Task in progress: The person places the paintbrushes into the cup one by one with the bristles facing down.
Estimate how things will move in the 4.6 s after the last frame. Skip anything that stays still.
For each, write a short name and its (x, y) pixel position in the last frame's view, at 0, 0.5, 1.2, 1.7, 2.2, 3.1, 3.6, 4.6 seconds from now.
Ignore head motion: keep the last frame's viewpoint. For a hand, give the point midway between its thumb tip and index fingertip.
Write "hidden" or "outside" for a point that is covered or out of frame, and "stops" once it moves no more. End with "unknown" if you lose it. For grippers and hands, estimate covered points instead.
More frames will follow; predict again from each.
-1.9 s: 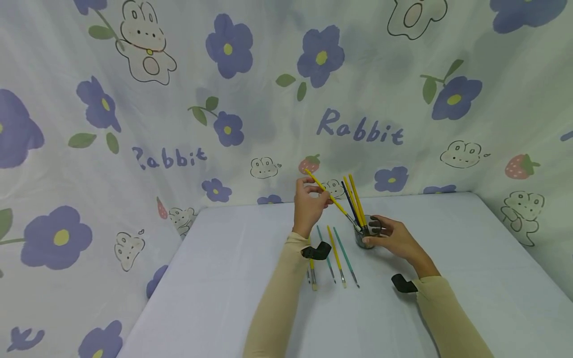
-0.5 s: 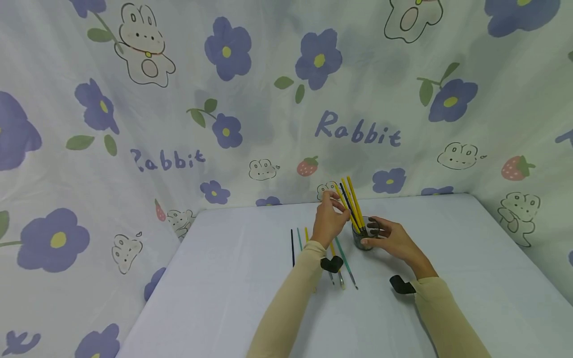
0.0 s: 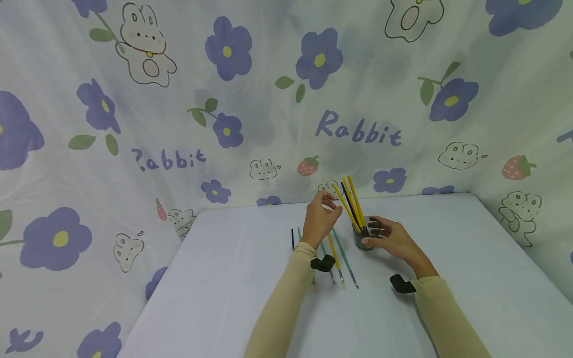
dark blue paintbrush: (294, 250) (294, 250) (294, 250) (292, 256) (286, 258) (288, 230) (292, 224) (303, 208)
left hand: (328, 203) (297, 213) (282, 234) (282, 249) (280, 249) (278, 221) (279, 214) (289, 203)

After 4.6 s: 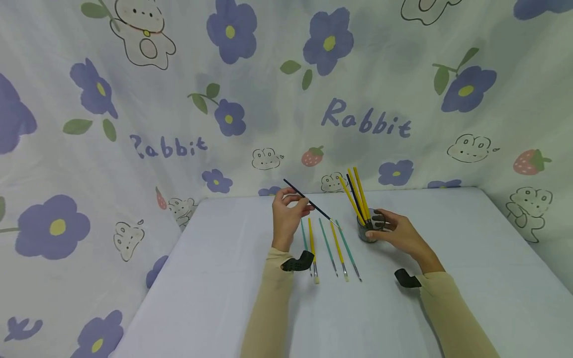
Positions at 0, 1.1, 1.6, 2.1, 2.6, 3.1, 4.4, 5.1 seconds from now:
dark blue paintbrush: (311, 203) (336, 195) (344, 196) (348, 201) (349, 202) (351, 204) (352, 212) (352, 212)
left hand: (293, 195) (319, 185) (328, 186) (332, 190) (335, 192) (337, 196) (332, 206) (296, 210)

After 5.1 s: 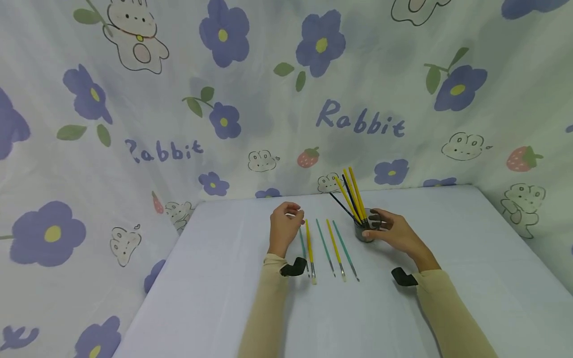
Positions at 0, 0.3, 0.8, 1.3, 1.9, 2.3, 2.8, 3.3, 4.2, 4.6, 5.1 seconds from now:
teal paintbrush: (304, 249) (304, 249) (304, 249) (302, 252) (300, 252) (295, 253) (295, 252) (296, 244) (302, 230) (305, 226) (315, 220)
left hand: (292, 211) (285, 215) (287, 229) (289, 237) (288, 241) (286, 243) (285, 241) (283, 227) (283, 216) (284, 212) (291, 207)

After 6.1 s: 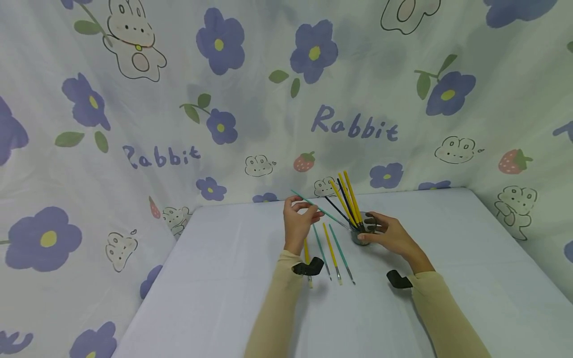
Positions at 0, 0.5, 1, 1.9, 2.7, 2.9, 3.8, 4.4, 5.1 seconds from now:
teal paintbrush: (321, 210) (330, 207) (338, 208) (342, 211) stops
left hand: (301, 202) (310, 197) (320, 197) (330, 209) (310, 215) (301, 218) (295, 237) (293, 244) (289, 238)

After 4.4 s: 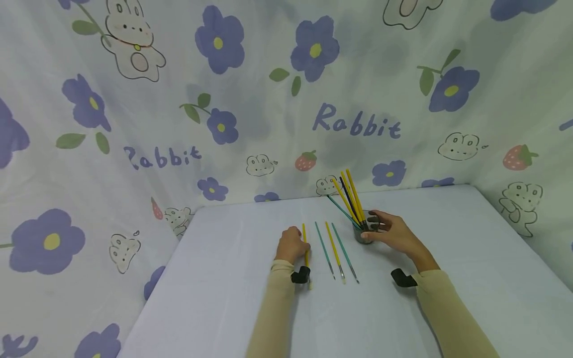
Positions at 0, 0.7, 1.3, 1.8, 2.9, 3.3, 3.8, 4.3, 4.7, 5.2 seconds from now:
yellow flat paintbrush: (307, 255) (302, 251) (309, 235) (313, 224) (326, 206) (332, 202) (338, 202) (344, 205) stops
left hand: (295, 244) (291, 237) (291, 219) (292, 213) (304, 197) (310, 192) (319, 191) (325, 193) (329, 195) (328, 197)

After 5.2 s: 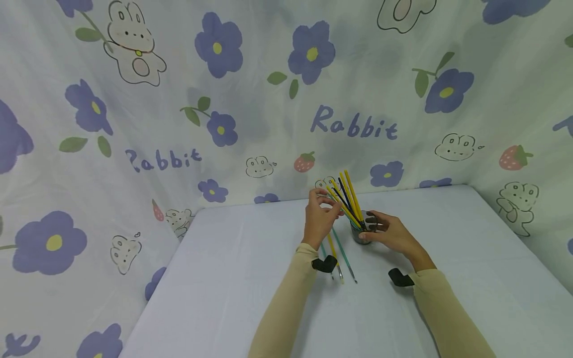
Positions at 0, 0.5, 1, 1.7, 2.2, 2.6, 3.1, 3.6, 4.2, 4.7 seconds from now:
teal paintbrush: (323, 251) (323, 251) (323, 251) (323, 251) (323, 252) (315, 252) (312, 253) (314, 244) (316, 228) (319, 219)
left hand: (326, 197) (307, 201) (301, 220) (308, 237) (310, 242) (307, 245) (305, 243) (301, 225) (297, 213) (297, 207)

